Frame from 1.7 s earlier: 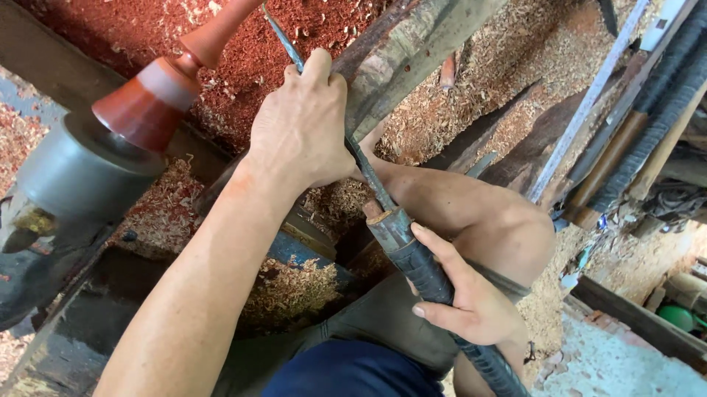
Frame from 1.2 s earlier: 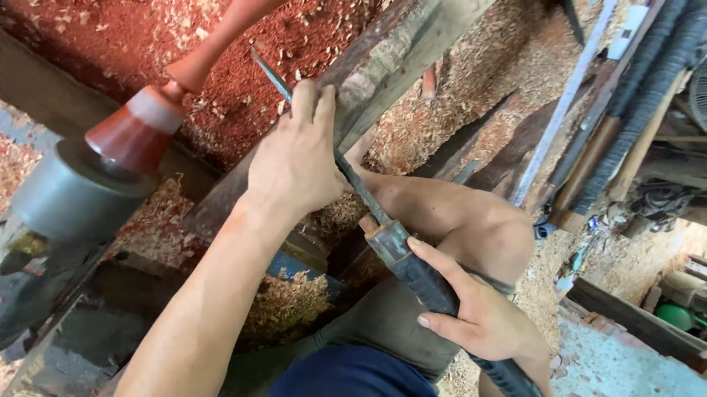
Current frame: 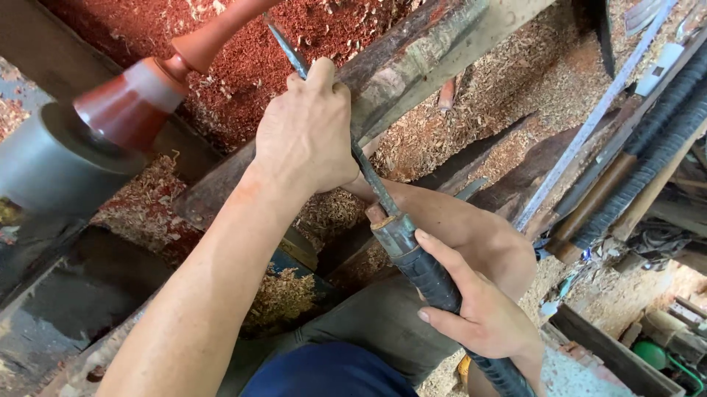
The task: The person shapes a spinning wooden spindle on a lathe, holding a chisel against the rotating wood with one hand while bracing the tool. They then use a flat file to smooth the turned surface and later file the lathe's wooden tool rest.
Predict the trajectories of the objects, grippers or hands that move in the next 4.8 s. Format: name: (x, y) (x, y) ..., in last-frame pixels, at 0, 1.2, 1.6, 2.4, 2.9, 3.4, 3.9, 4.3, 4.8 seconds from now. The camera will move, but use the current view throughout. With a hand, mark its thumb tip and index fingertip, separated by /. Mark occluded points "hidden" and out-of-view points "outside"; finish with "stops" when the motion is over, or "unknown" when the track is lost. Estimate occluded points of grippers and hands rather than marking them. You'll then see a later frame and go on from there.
turning chisel with thick black-wrapped handle: (397, 236) (394, 234) (379, 236) (411, 222) (427, 210) (433, 202) (433, 201) (425, 207) (415, 217)
left hand: (341, 165)/(315, 116) (342, 163)/(323, 104) (350, 175)/(318, 102) (340, 149)/(328, 105) (343, 148)/(326, 110) (343, 145)/(325, 105) (344, 146)/(324, 104) (344, 145)/(324, 107) (338, 144)/(325, 109)
right hand: (425, 317)/(423, 238) (422, 316)/(420, 237) (399, 324)/(405, 239) (448, 299)/(439, 220) (473, 280)/(454, 201) (482, 268)/(460, 192) (482, 270)/(460, 193) (471, 281)/(455, 202) (458, 299)/(442, 215)

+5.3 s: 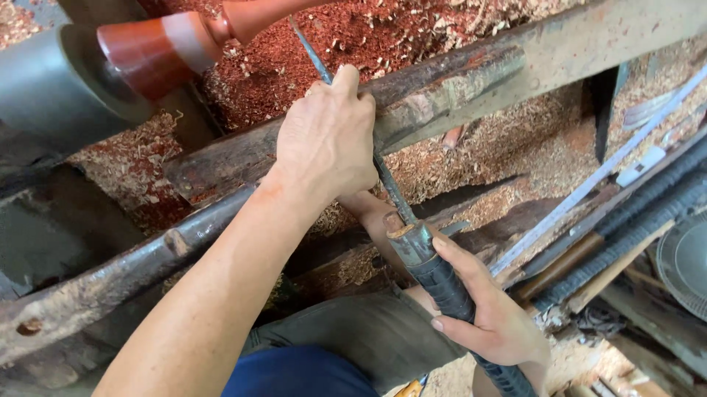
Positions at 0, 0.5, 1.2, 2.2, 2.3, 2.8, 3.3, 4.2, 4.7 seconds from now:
turning chisel with thick black-wrapped handle: (414, 244) (434, 229) (444, 222) (427, 234) (424, 235) (413, 238) (401, 245) (378, 258) (397, 326)
left hand: (353, 164)/(349, 125) (358, 156)/(346, 130) (368, 156)/(351, 130) (366, 161)/(353, 123) (364, 162)/(350, 123) (360, 159)/(353, 126) (355, 156)/(355, 125) (354, 164)/(356, 133) (341, 103)/(358, 33)
right hand: (438, 320)/(444, 244) (469, 301)/(457, 225) (486, 290)/(469, 215) (456, 311)/(452, 235) (451, 313)/(449, 236) (432, 319)/(440, 242) (412, 336)/(424, 252) (374, 360)/(399, 269) outside/(420, 337)

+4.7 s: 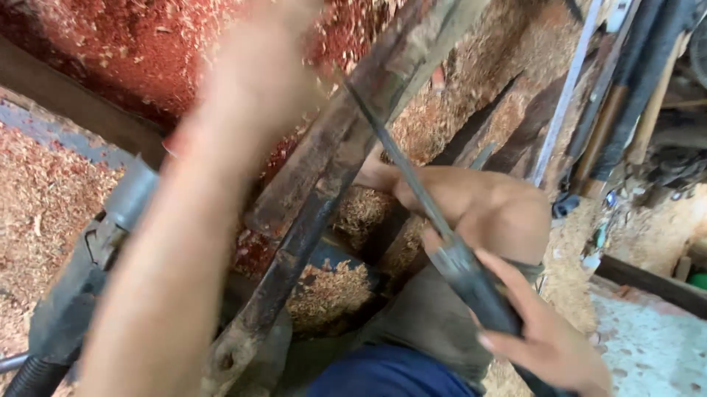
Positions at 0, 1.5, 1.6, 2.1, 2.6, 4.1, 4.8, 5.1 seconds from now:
turning chisel with thick black-wrapped handle: (454, 259) (432, 265) (427, 261) (422, 253) (422, 250) (417, 241) stops
left hand: (326, 89)/(315, 19) (325, 195)/(332, 133) (335, 183)/(333, 132) (339, 177)/(336, 149) (339, 177)/(336, 148) (336, 173)/(334, 144) stops
right hand: (480, 345)/(478, 261) (481, 376)/(471, 293) (477, 372)/(469, 293) (471, 361)/(463, 287) (468, 347)/(459, 284) (469, 339)/(448, 268) (468, 330)/(437, 262) (468, 330)/(436, 262)

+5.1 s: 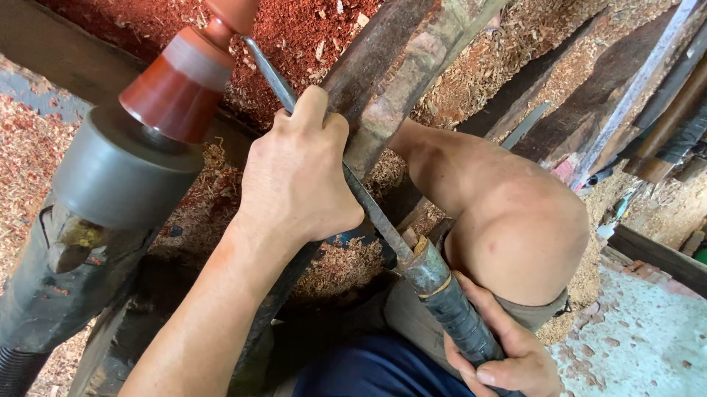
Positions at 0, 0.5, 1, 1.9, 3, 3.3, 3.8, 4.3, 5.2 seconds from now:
turning chisel with thick black-wrapped handle: (426, 271) (425, 268) (426, 264) (423, 266) (572, 252) (578, 254) (594, 311) (598, 324) outside
left hand: (326, 188)/(325, 156) (326, 187)/(323, 154) (328, 188)/(324, 153) (322, 187)/(321, 156) (199, 42)/(173, 6) (200, 34)/(166, 3) unknown
right hand: (486, 379)/(452, 281) (486, 376)/(455, 279) (492, 376)/(458, 279) (487, 373)/(452, 277) (597, 364)/(585, 273) (603, 367)/(591, 278) outside/(585, 313) outside/(574, 320) outside

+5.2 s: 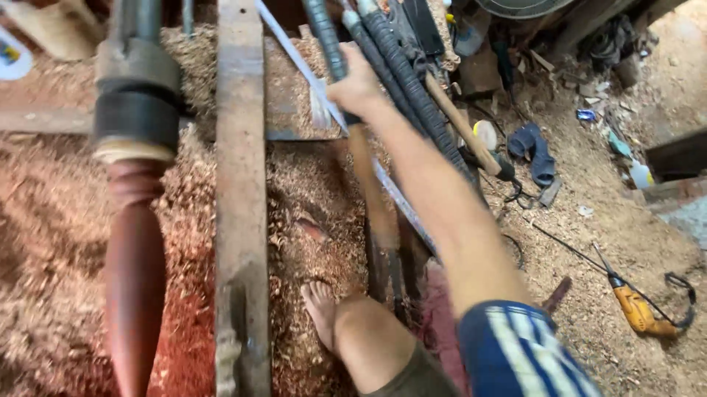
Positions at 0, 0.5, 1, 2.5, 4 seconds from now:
long chisel with half-wrapped wooden handle: (340, 79) (266, 80) stops
long flat steel file: (369, 97) (360, 87) (357, 102) (288, 396) (306, 375)
right hand: (331, 91)/(343, 41) (382, 126)/(385, 106) (360, 152)/(357, 154) outside outside

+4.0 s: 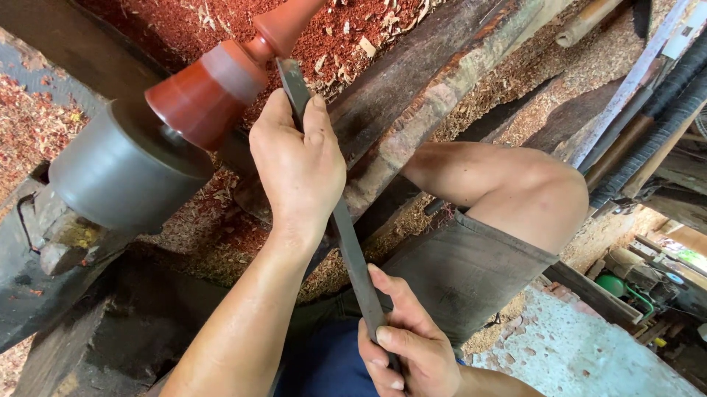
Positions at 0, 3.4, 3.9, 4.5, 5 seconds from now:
long flat steel file: (341, 218) (514, 114) (514, 114) (592, 59) (351, 181)
short flat steel scraper blade: hidden outside outside (191, 320) outside
right hand: (383, 331)/(373, 268) outside outside (612, 108)/(632, 92) (455, 249)/(440, 232)

